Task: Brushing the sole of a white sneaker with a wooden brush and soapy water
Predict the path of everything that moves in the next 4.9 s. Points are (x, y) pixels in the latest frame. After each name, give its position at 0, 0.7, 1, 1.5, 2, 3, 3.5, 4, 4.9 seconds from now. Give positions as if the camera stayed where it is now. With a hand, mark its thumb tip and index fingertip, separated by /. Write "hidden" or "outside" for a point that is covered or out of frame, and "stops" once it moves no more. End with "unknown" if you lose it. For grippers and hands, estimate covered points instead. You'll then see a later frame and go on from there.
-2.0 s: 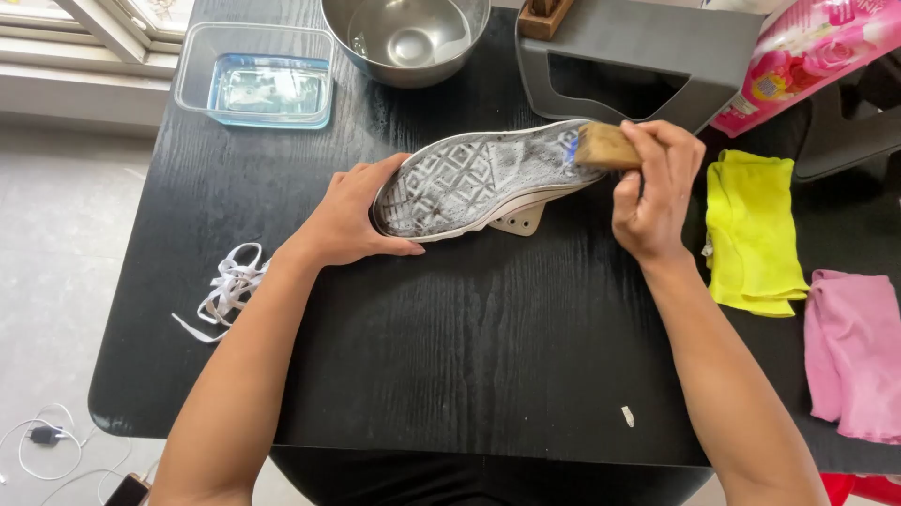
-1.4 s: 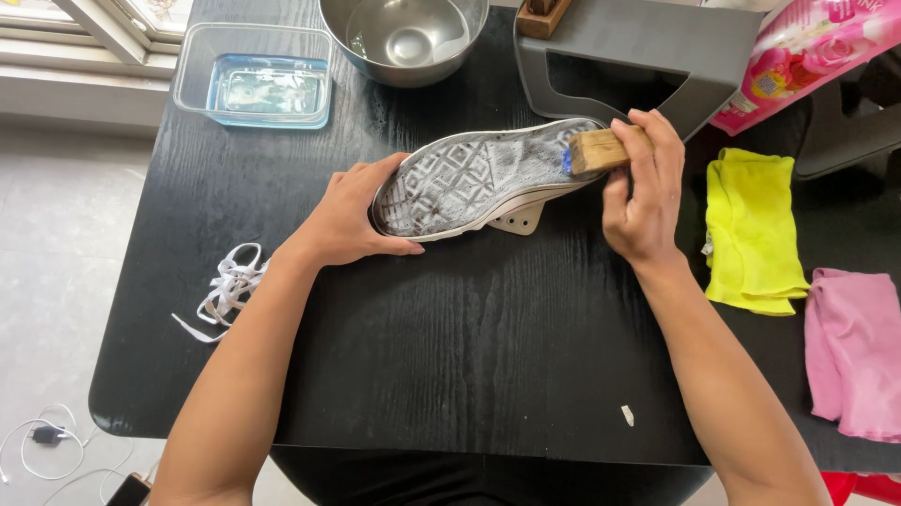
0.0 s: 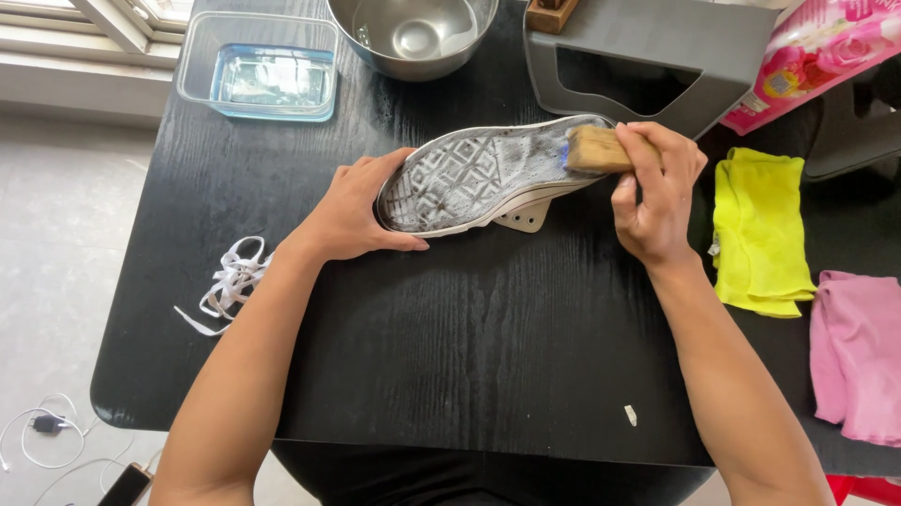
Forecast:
white sneaker: (504, 171) (504, 173) (504, 171) (503, 171) (503, 171) (522, 178) stops
wooden brush with blue bristles: (602, 150) (569, 161) (606, 140) (638, 139) (617, 151) (593, 146) (583, 149) (589, 146) (612, 132)
left hand: (425, 252)/(415, 154) (424, 253)/(414, 155) (423, 252)/(415, 154) (424, 253)/(415, 153) (425, 252)/(415, 153) (452, 265)/(436, 164) stops
right hand: (626, 172)/(617, 129) (590, 182)/(574, 145) (628, 164)/(621, 121) (650, 163)/(655, 121) (622, 171)/(634, 144) (586, 167)/(606, 142) (578, 175)/(597, 147) (584, 169)/(602, 141) (604, 157)/(628, 131)

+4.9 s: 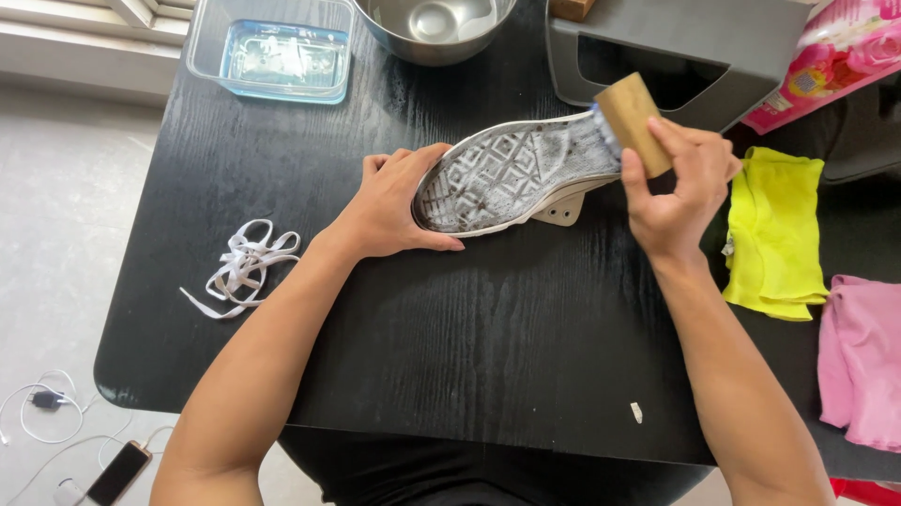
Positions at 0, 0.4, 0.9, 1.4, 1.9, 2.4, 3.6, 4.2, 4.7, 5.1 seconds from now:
wooden brush with blue bristles: (633, 125) (633, 124) (663, 122) (676, 135) (670, 143) (651, 151) (665, 141) (653, 140) (675, 138) (676, 142)
right hand: (624, 151)/(650, 125) (626, 148)/(650, 120) (657, 142)/(680, 123) (671, 148)/(693, 135) (665, 160)/(689, 142) (641, 168)/(667, 146) (661, 163)/(685, 140) (641, 166)/(665, 143) (666, 158)/(694, 137) (675, 163)/(700, 141)

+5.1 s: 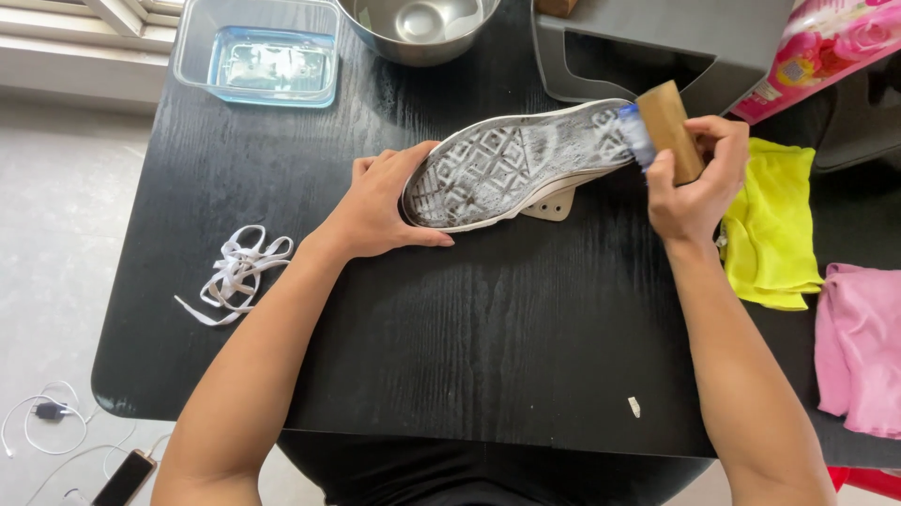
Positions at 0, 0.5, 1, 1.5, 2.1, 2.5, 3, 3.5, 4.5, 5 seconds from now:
wooden brush with blue bristles: (666, 134) (680, 133) (668, 141) (649, 150) (666, 142) (645, 150) (658, 121) (641, 122) (655, 118) (655, 117)
right hand: (665, 155)/(689, 132) (678, 153)/(703, 134) (669, 166)/(692, 141) (645, 170)/(670, 149) (664, 163)/(690, 141) (644, 171)/(666, 151) (659, 138)/(675, 114) (640, 138)/(656, 116) (656, 131)/(672, 109) (656, 134)/(672, 112)

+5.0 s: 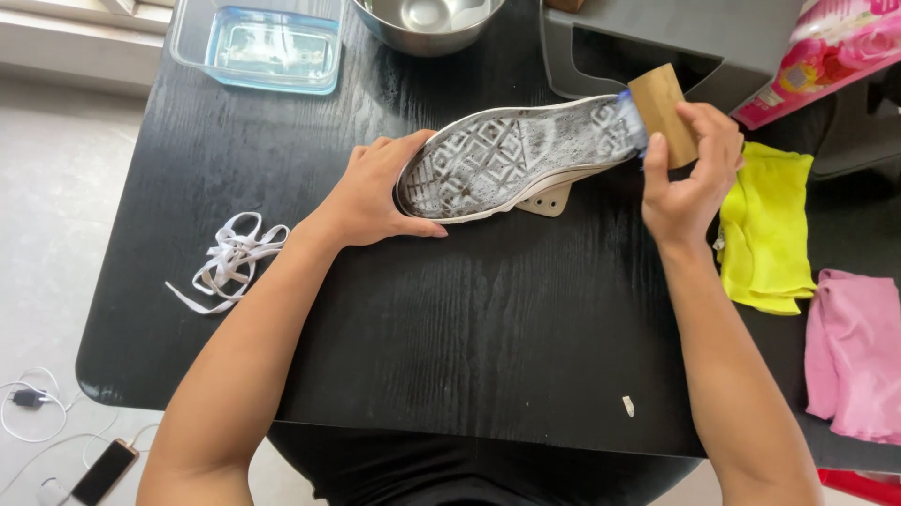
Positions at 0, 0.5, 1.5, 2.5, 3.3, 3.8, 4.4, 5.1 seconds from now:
wooden brush with blue bristles: (662, 117) (619, 125) (673, 133) (560, 131) (536, 112) (524, 133) (500, 122) (587, 114)
left hand: (445, 237)/(437, 141) (446, 242)/(437, 136) (448, 239)/(440, 141) (447, 244)/(436, 140) (459, 226)/(452, 123) (457, 227)/(453, 125) (461, 234)/(458, 133) (453, 230)/(451, 135)
right hand: (662, 134)/(678, 112) (613, 143)/(636, 117) (665, 154)/(693, 131) (553, 154)/(571, 125) (554, 143)/(534, 86) (545, 157)/(523, 106) (524, 149)/(495, 94) (605, 143)/(588, 91)

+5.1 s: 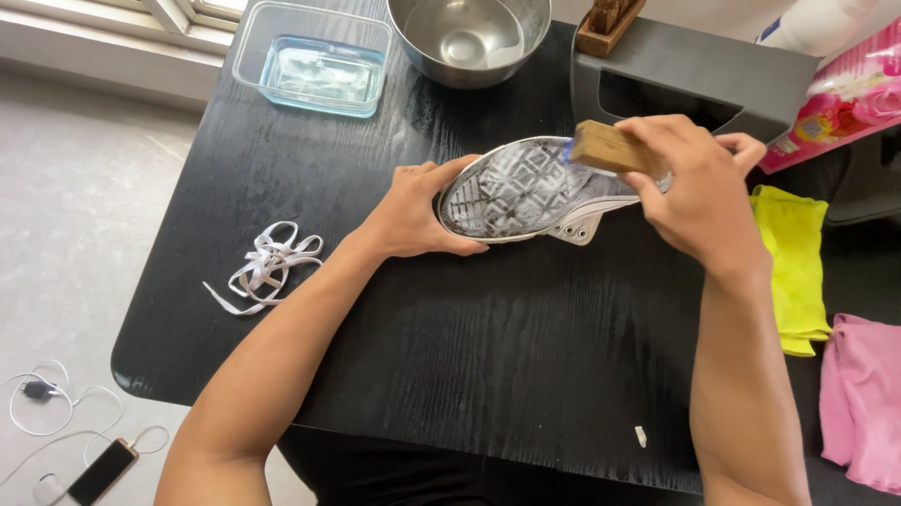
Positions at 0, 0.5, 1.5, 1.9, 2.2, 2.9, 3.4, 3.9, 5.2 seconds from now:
wooden brush with blue bristles: (617, 150) (614, 163) (631, 146) (604, 159) (622, 144) (551, 188) (597, 163) (548, 183) (582, 169)
left hand: (482, 251)/(485, 163) (472, 244)/(465, 160) (472, 240)/(455, 163) (470, 245)/(459, 164) (470, 243)/(459, 164) (468, 234)/(445, 162) (471, 232)/(451, 162) (476, 242)/(454, 178) (477, 248)/(455, 181)
right hand: (633, 179)/(619, 130) (627, 180)/(621, 145) (645, 171)/(632, 126) (622, 181)/(602, 139) (639, 167)/(624, 126) (565, 197)/(553, 184) (619, 177)/(600, 141) (590, 195)/(543, 164) (602, 185)/(583, 148)

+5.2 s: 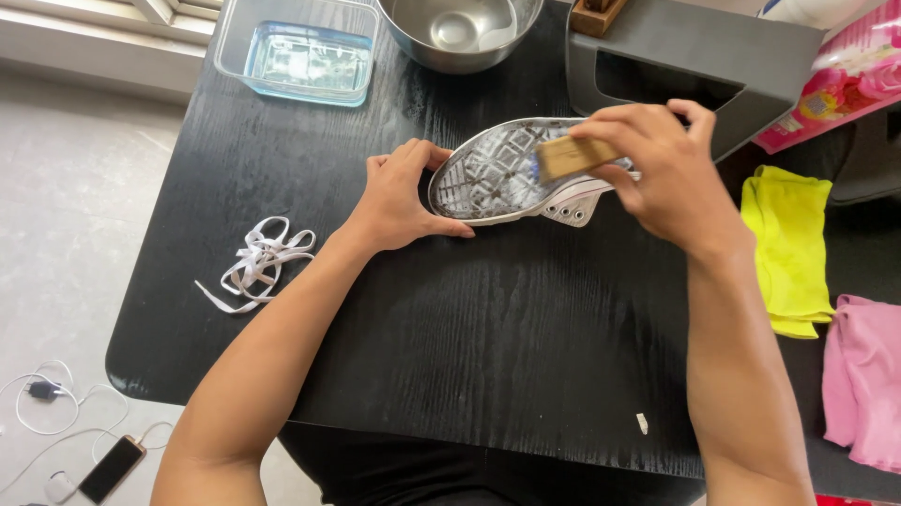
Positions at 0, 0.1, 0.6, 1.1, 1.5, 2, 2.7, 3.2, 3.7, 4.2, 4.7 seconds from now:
wooden brush with blue bristles: (579, 155) (572, 154) (588, 140) (628, 134) (600, 147) (679, 141) (683, 149) (671, 141) (621, 136) (587, 132) (573, 143)
right hand: (599, 171)/(579, 132) (593, 168)/(571, 137) (609, 160)/(586, 121) (650, 154)/(626, 116) (623, 165)/(597, 127) (681, 158)/(676, 122) (678, 182)/(693, 139) (656, 167)/(680, 126) (614, 156)/(625, 111) (585, 157)/(596, 108) (575, 170)/(575, 124)

